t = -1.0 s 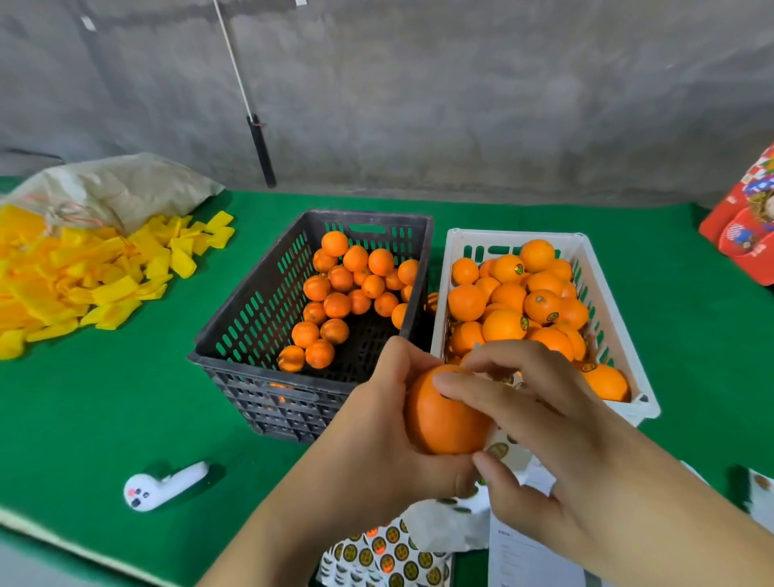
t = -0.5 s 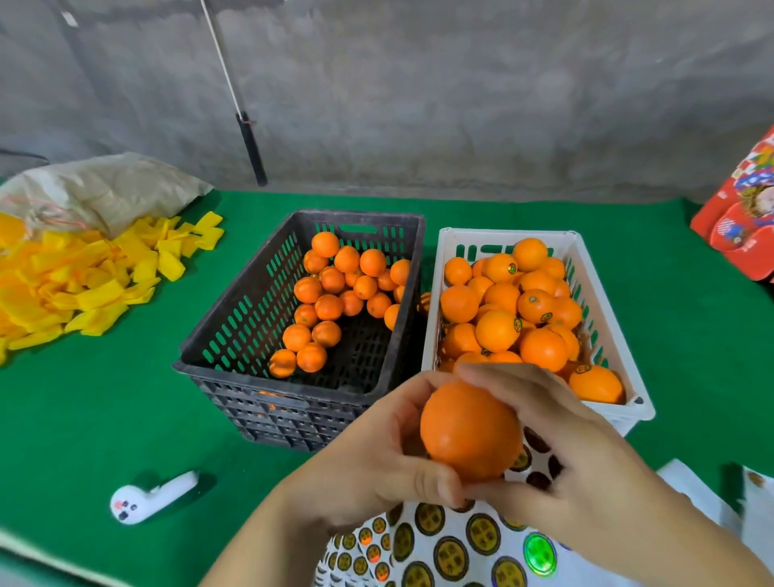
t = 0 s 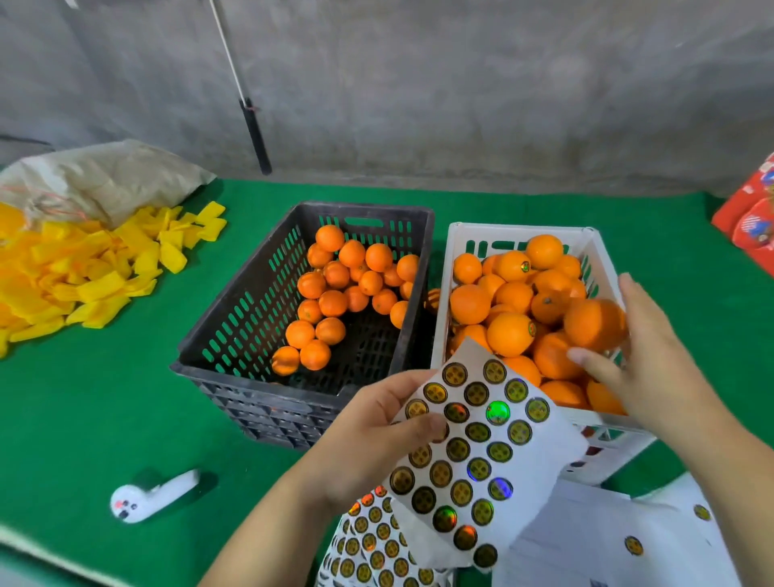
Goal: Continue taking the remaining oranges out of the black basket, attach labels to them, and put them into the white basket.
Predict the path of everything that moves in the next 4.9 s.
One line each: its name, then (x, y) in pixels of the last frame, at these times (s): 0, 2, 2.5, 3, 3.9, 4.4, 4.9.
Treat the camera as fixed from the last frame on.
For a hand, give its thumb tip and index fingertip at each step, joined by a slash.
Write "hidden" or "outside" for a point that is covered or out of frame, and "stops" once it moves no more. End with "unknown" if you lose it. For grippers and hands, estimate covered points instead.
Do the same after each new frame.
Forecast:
orange: (314, 355) hidden (445, 465) (476, 517) (481, 495) (475, 496) (466, 475)
sheet of round shiny stickers: (478, 454) hidden (524, 477) (528, 510) (526, 547) (519, 566) outside

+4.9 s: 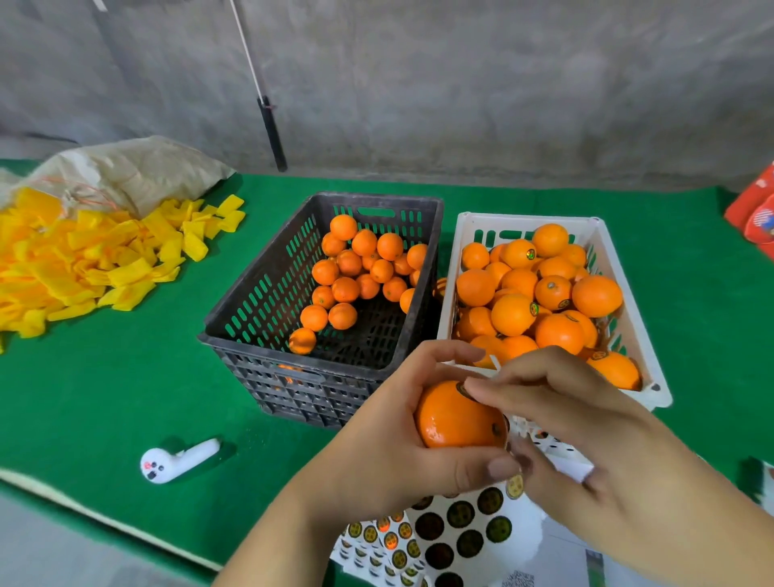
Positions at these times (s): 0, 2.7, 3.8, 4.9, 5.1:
orange: (461, 419) (605, 327) stops
orange: (342, 316) (386, 358) (466, 452) (463, 441) (460, 431)
sheet of round shiny stickers: (478, 502) (508, 350) (525, 460) (517, 449) (501, 478)
left hand: (505, 462)/(481, 349) (409, 324)/(453, 313) (498, 516)/(462, 380) (499, 500)/(476, 366) (481, 482)/(472, 358)
right hand: (507, 442)/(471, 376) (562, 348)/(560, 324) (508, 423)/(494, 406) (500, 428)/(471, 403) (492, 499)/(450, 384)

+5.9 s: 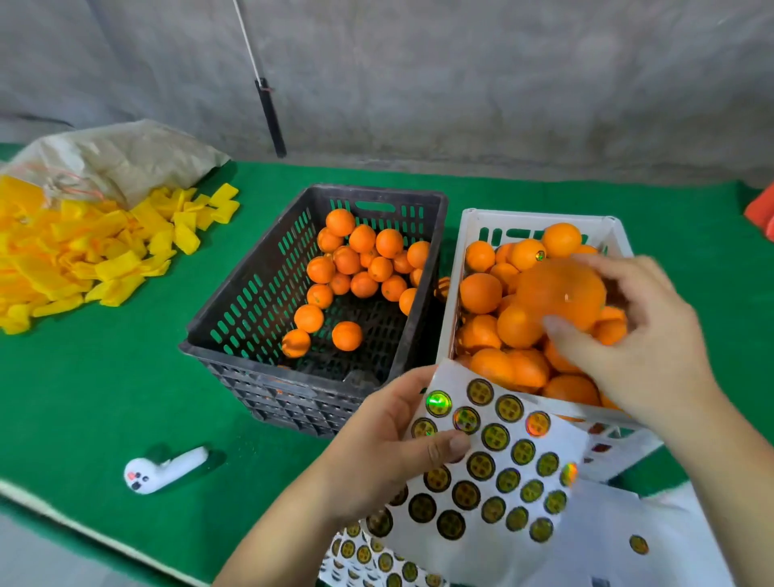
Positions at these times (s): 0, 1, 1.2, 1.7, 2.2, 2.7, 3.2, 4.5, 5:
orange: (347, 335) (349, 344) (370, 305) (394, 361) (419, 417) (475, 463) (468, 453) (515, 256) (515, 256)
sheet of round shiny stickers: (481, 470) (495, 340) (497, 340) (503, 357) (547, 464) (591, 517) (546, 515) (478, 360) (462, 324)
left hand: (465, 439)/(468, 373) (345, 352)/(352, 330) (390, 304)/(378, 307) (411, 312)/(443, 338) (475, 482)/(406, 355) (534, 564)/(484, 400) (518, 522)/(510, 419) (432, 328)/(441, 321) (314, 338)/(308, 296)
right hand: (545, 321)/(563, 256) (546, 340)/(539, 322) (552, 331)/(539, 319) (563, 388)/(558, 353) (666, 444)/(606, 373) (577, 396)/(546, 401) (540, 530)/(475, 440) (502, 366)/(484, 340) (487, 312)/(483, 292)

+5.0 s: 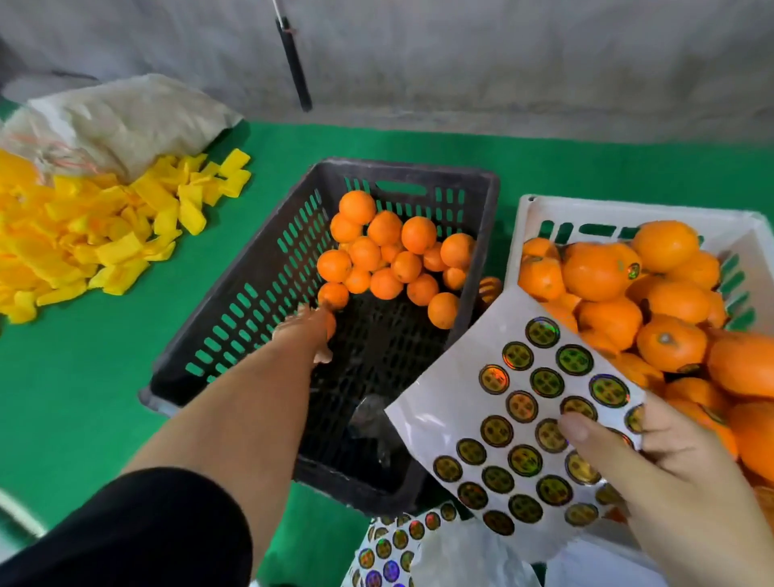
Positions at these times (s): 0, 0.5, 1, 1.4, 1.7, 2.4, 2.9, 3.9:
orange: (322, 323) (356, 298) (460, 550) outside outside outside outside outside
sheet of round shiny stickers: (526, 424) (524, 415) outside outside hidden outside outside hidden
left hand: (324, 355)/(319, 301) (374, 305)/(360, 297) outside/(482, 521) outside outside outside outside unknown
right hand: (576, 423)/(562, 364) (570, 406)/(567, 349) outside/(734, 477) outside unknown

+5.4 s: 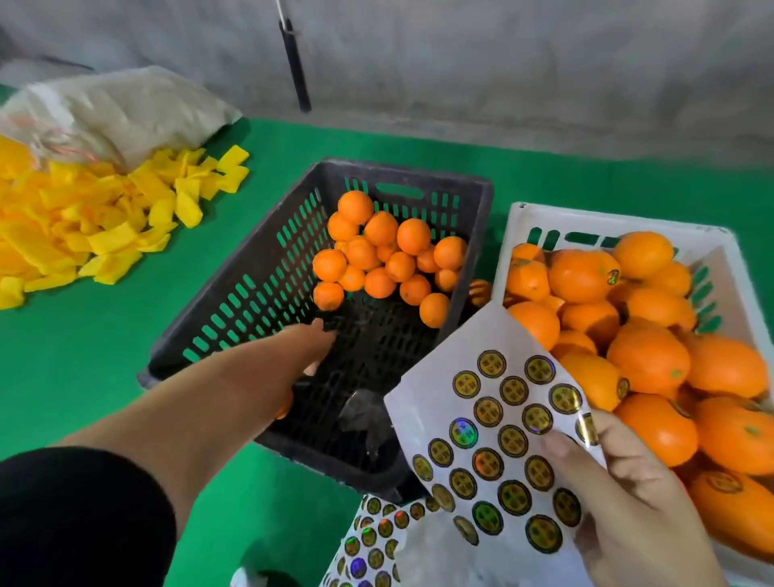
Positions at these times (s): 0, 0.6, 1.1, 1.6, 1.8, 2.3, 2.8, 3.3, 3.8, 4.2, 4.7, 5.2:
orange: hidden (388, 410) outside outside outside outside outside (585, 308) stops
orange: (282, 405) (282, 405) (282, 405) (282, 405) (282, 405) (282, 405) (282, 405) (282, 405) (282, 405) (282, 405) (290, 408) outside
sheet of round shiny stickers: (496, 442) (547, 487) outside outside outside outside outside outside (463, 451) (496, 414) (498, 443) (574, 546)
left hand: (309, 365)/(334, 328) (400, 448)/(459, 342) outside outside outside outside outside (492, 572)/(506, 521) (441, 446)/(457, 414) (324, 385)/(339, 357) (297, 414)/(279, 402) (395, 460)/(432, 381)
right hand: (547, 447)/(541, 410) (627, 516)/(615, 447) outside outside outside outside outside (602, 356)/(678, 266) (512, 531)/(495, 393) (552, 428)/(541, 381) (548, 469)/(549, 417) outside/(648, 434)

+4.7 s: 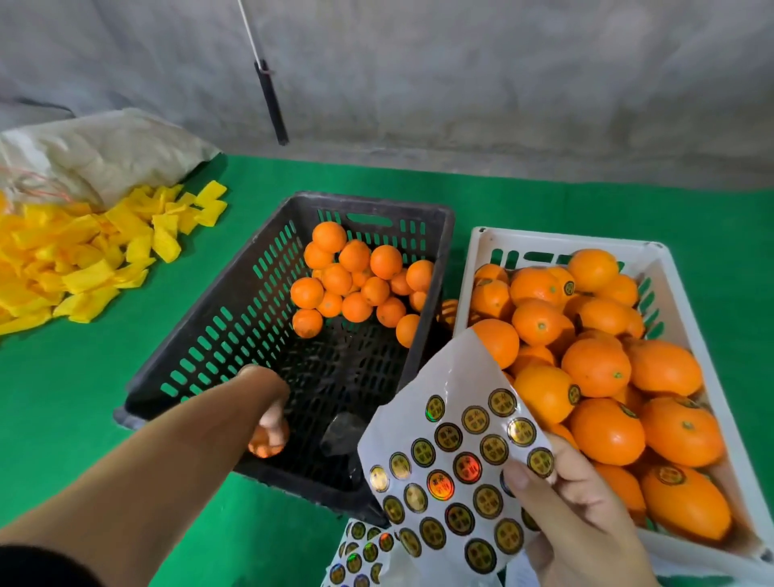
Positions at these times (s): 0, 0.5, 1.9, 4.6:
orange: (267, 437) (336, 505) outside (591, 310)
orange: (307, 322) (307, 322) (307, 322) (335, 316)
sheet of round shiny stickers: (457, 454) (507, 537) outside (488, 398)
left hand: (277, 443)/(258, 433) (352, 474)/(392, 399) outside (323, 297)/(348, 302)
right hand: (502, 474)/(502, 426) (618, 580)/(570, 432) outside (533, 434)/(518, 407)

